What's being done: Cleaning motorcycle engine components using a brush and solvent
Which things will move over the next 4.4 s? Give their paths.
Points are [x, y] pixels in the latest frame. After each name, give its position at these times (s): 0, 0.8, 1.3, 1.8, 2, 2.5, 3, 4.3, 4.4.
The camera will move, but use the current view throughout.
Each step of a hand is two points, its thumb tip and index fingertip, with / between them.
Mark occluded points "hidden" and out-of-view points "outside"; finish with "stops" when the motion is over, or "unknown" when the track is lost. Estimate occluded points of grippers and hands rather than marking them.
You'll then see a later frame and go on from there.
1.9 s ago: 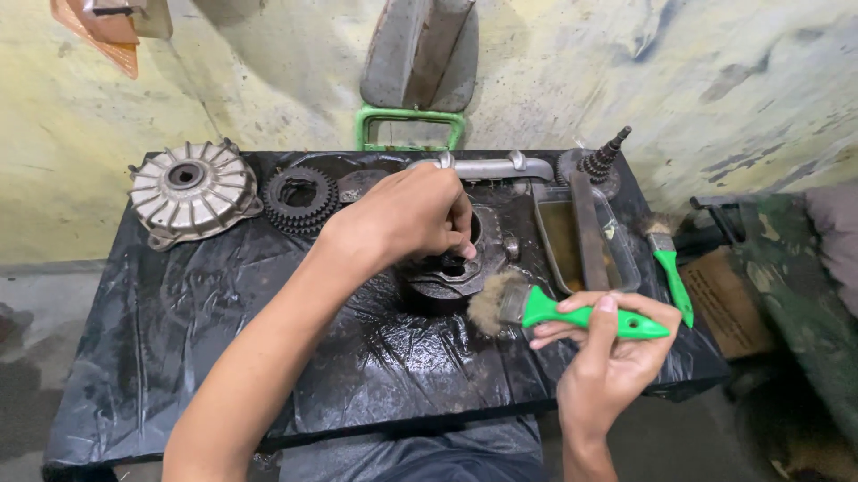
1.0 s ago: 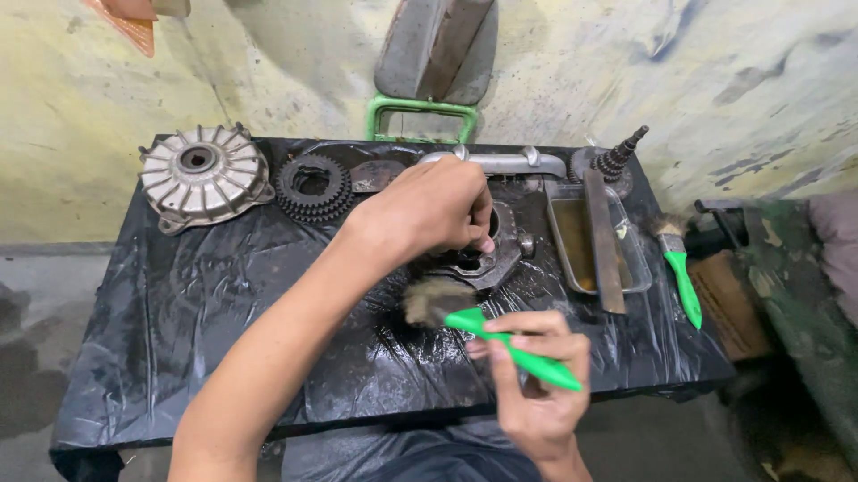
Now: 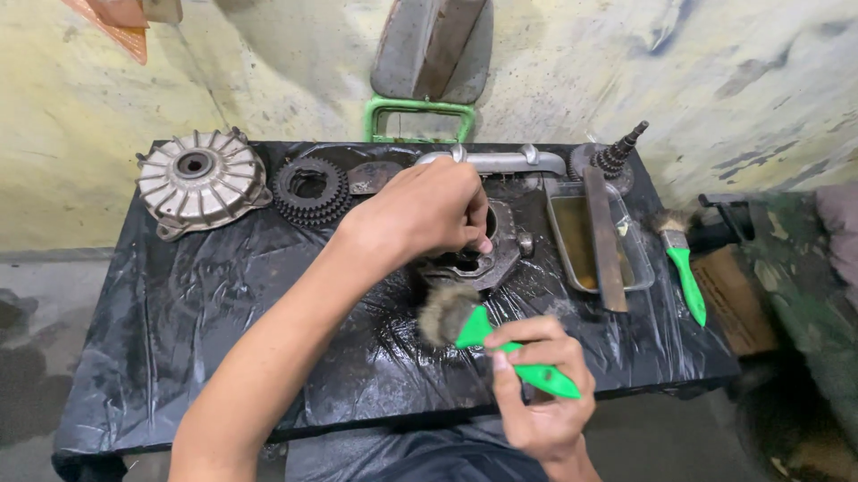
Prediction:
green-handled paintbrush: [493, 344] [449, 330] [463, 332] [492, 331] [537, 337] [521, 334] [473, 327] [545, 334] [507, 321]
left hand: [472, 237]/[476, 246] [479, 246]/[473, 243] [476, 241]/[473, 244] [477, 242]/[474, 244] [471, 235]/[472, 247] [475, 239]/[473, 248] [479, 244]/[471, 246] [479, 252]/[477, 200] [478, 262]/[478, 198]
right hand: [500, 356]/[515, 363] [451, 352]/[464, 353] [470, 350]/[486, 354] [504, 347]/[522, 353] [551, 343]/[578, 357] [534, 340]/[565, 350] [479, 347]/[496, 347] [559, 330]/[581, 343] [517, 334]/[536, 337]

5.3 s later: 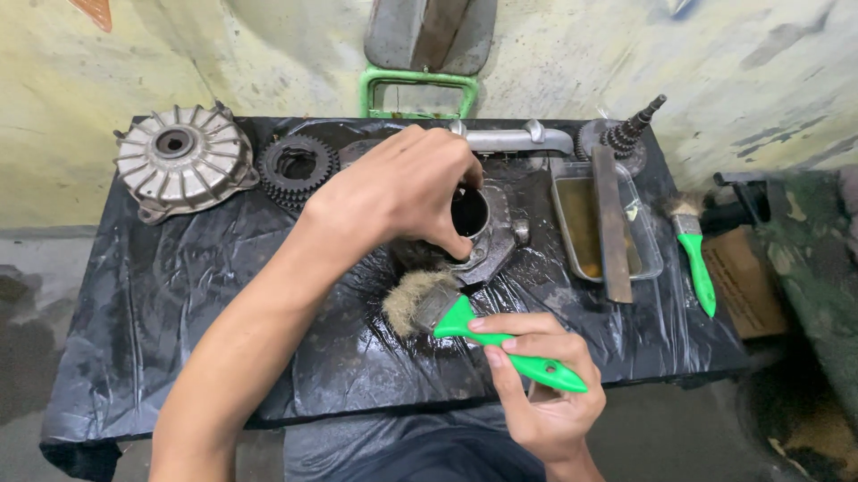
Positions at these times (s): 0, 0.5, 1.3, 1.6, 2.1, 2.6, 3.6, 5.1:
green-handled paintbrush: [480, 333] [504, 334] [513, 338] [451, 330] [446, 333] [447, 326] [543, 322] [581, 272]
left hand: [461, 251]/[465, 191] [453, 229]/[463, 179] [444, 242]/[460, 185] stops
right hand: [494, 349]/[511, 354] [510, 347]/[528, 353] [526, 344]/[548, 354] [459, 358]/[475, 355] [450, 360]/[466, 360] [457, 349]/[467, 352] [565, 327]/[602, 333] [612, 281]/[642, 282]

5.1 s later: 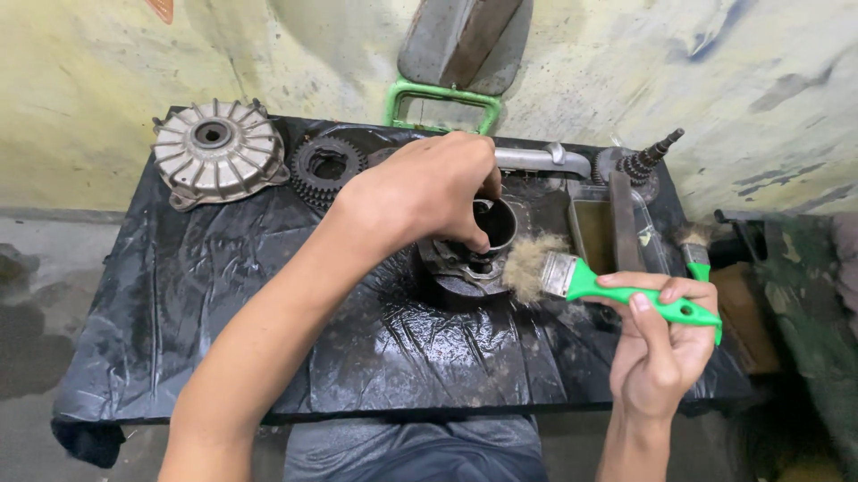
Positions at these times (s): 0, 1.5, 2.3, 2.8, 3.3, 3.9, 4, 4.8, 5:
green-handled paintbrush: [606, 288] [543, 166] [478, 203] [478, 201] [530, 233] [580, 200] [584, 178] [576, 180] [565, 148]
left hand: [478, 253]/[488, 199] [413, 160]/[420, 157] [396, 165]/[417, 133] [388, 165]/[410, 133] [394, 167]/[416, 135] [398, 168]/[420, 136] stops
right hand: [637, 299]/[666, 301] [550, 168]/[569, 169] [470, 194]/[493, 174] [487, 196]/[501, 180] [550, 230]/[554, 216] [578, 186]/[597, 174] [582, 160]/[599, 141] [575, 171]/[565, 150] [552, 131]/[563, 110]

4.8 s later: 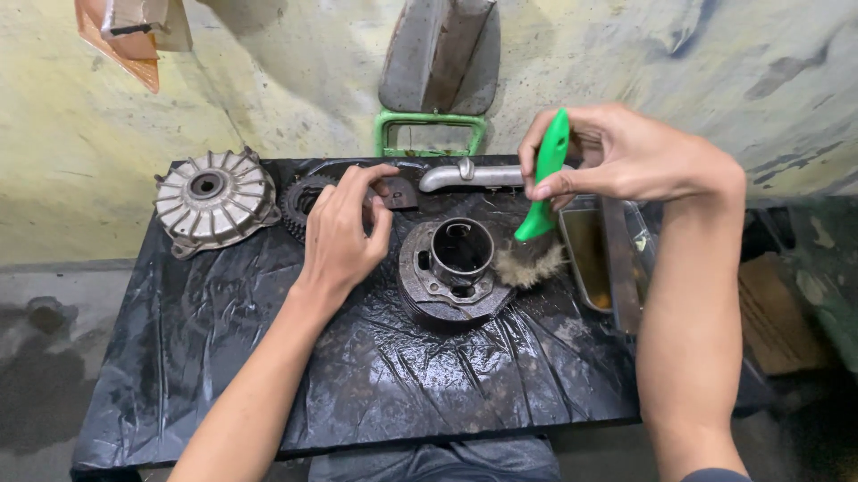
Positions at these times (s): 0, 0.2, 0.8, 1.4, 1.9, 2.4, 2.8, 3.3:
green-handled paintbrush: [542, 199] [529, 168] [527, 168] [525, 169] [527, 161] [534, 191] [529, 185] [525, 159]
right hand: [538, 191]/[528, 171] [514, 153]/[523, 131] [511, 151]/[518, 132] [507, 151]/[517, 133] [508, 139]/[519, 122] [514, 175]/[515, 159] [509, 168]/[515, 152] [510, 135]/[522, 121]

